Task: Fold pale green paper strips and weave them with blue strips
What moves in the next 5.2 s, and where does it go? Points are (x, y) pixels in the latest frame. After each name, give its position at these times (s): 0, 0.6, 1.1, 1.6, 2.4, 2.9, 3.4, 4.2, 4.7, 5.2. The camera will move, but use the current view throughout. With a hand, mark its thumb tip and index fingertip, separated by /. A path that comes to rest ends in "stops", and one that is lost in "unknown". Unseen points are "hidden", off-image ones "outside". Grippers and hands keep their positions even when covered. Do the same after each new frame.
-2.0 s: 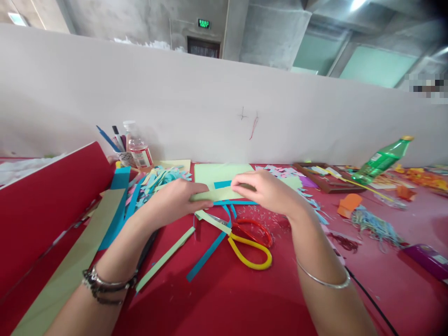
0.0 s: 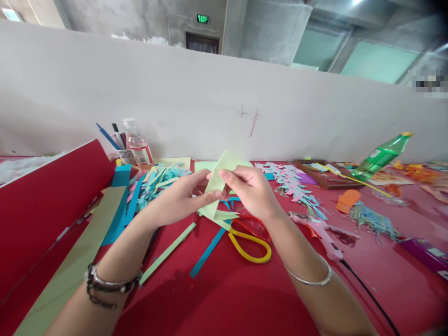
wide pale green folded paper strip: (218, 181) (204, 193) (204, 201) (179, 186) (214, 200) (217, 181) (228, 174) (218, 194) (215, 198) (213, 210)
left hand: (222, 193)/(217, 192) (202, 188)/(190, 202) (205, 195)/(195, 209) (175, 182)/(172, 192) (205, 192)/(202, 201) (174, 181)/(171, 188) (142, 154)/(143, 154) (205, 184)/(203, 192) (164, 198)/(160, 208) (82, 207)/(93, 214)
right hand: (221, 172)/(217, 187) (224, 180)/(214, 177) (220, 195)/(220, 200) (244, 178)/(243, 182) (220, 194)/(235, 201) (250, 176)/(256, 184) (250, 176)/(253, 184) (236, 186)/(244, 196) (254, 183)/(262, 193) (248, 198)/(255, 209)

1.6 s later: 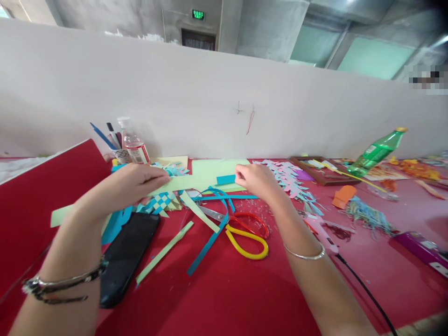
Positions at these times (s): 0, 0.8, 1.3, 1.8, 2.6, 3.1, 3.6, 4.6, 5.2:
wide pale green folded paper strip: (175, 184) (209, 197) (212, 179) (224, 171) (212, 191) (210, 195) (207, 207) (196, 269) (183, 259)
left hand: (170, 180)/(167, 190) (200, 189)/(197, 199) (170, 179)/(167, 186) (136, 152)/(138, 152) (200, 181)/(198, 190) (158, 196)/(155, 206) (75, 206)/(86, 212) (197, 258)/(172, 276) (177, 252)/(168, 266)
right hand: (240, 176)/(239, 180) (214, 191)/(230, 198) (246, 172)/(251, 181) (245, 173)/(248, 181) (230, 182)/(238, 192) (248, 179)/(256, 190) (241, 194)/(249, 205) (226, 255)/(231, 263) (205, 257)/(209, 252)

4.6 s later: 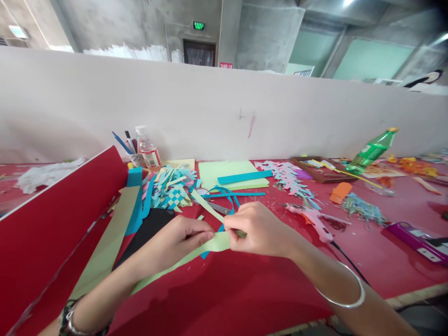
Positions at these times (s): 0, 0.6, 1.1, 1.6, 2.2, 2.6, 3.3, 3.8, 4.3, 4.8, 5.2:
wide pale green folded paper strip: (214, 244) (202, 238) (213, 242) (230, 209) (208, 231) (216, 225) (219, 237) (217, 234) (218, 246) (216, 238) (224, 250)
left hand: (214, 235)/(196, 248) (198, 232)/(190, 244) (202, 236)/(195, 245) unknown
right hand: (235, 234)/(240, 240) (219, 236)/(222, 234) (226, 236)/(241, 245) (260, 220)/(270, 232) (216, 244)/(215, 257) (222, 211)/(225, 203) (230, 209)/(229, 196) (230, 225)/(217, 224) (226, 233)/(210, 224) (230, 230)/(226, 231) (239, 257)/(240, 259)

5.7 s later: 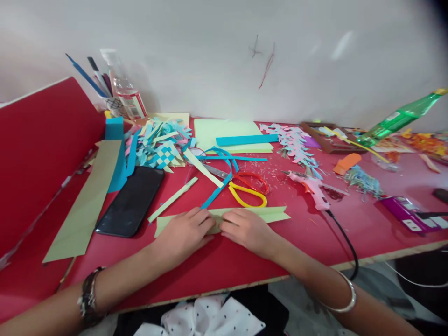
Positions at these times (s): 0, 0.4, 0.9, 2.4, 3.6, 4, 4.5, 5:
wide pale green folded paper strip: (218, 221) (217, 220) (215, 220) (207, 219) (203, 220) (188, 222) (186, 222) (221, 215)
left hand: (210, 235)/(209, 230) (208, 234)/(205, 230) (198, 231)/(194, 234) (191, 226)/(179, 230) (170, 225)/(162, 231) (171, 228)/(162, 233) (165, 233)/(174, 228) (179, 257)/(185, 234)
right hand: (222, 230)/(225, 231) (224, 228)/(224, 229) (221, 227)/(226, 228) (211, 223)/(219, 223) (206, 225)/(211, 225) (192, 225)/(196, 226) stops

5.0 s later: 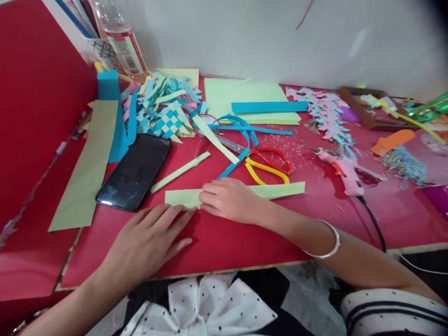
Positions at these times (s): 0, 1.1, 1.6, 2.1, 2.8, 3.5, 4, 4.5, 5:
wide pale green folded paper strip: (234, 194) (213, 197) (228, 196) (227, 196) (231, 202) (226, 203) (227, 203) (228, 203) (211, 201)
left hand: (188, 234)/(194, 211) (200, 206)/(194, 204) (195, 203)/(191, 204) (219, 202)/(214, 205) (230, 208)/(216, 208) (224, 209)/(212, 208) (224, 206)/(212, 206) (220, 203)/(224, 202) (225, 228)/(248, 210)
right hand: (201, 206)/(205, 203) (217, 203)/(223, 202) (240, 204)/(245, 203) (237, 204)/(240, 205) (248, 211)/(250, 212) (260, 207)/(264, 209) (263, 205)/(267, 211) stops

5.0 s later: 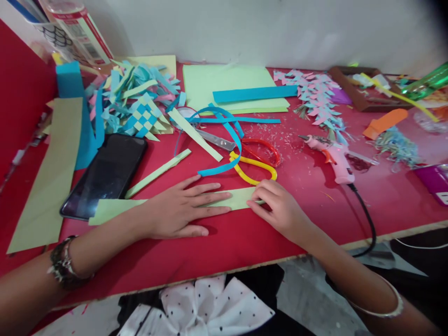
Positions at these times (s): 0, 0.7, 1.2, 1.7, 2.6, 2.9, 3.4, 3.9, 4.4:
wide pale green folded paper strip: (193, 203) (191, 204) (190, 204) (192, 204) (192, 204) (191, 203) (178, 205) (175, 206) (173, 206)
left hand: (208, 231)/(232, 210) (208, 234)/(232, 210) (207, 233)/(230, 209) (207, 230)/(231, 210) (207, 230)/(231, 210) (207, 230)/(231, 210) (232, 246)/(245, 212) (221, 242)/(240, 209) (221, 243)/(238, 209)
right hand: (250, 201)/(256, 207) (262, 198)/(268, 204) (243, 229)/(227, 212) (256, 227)/(241, 209) (255, 203)/(259, 202) (258, 200)/(261, 204) (257, 200)/(261, 204) (257, 200)/(260, 204) (252, 202)/(260, 203)

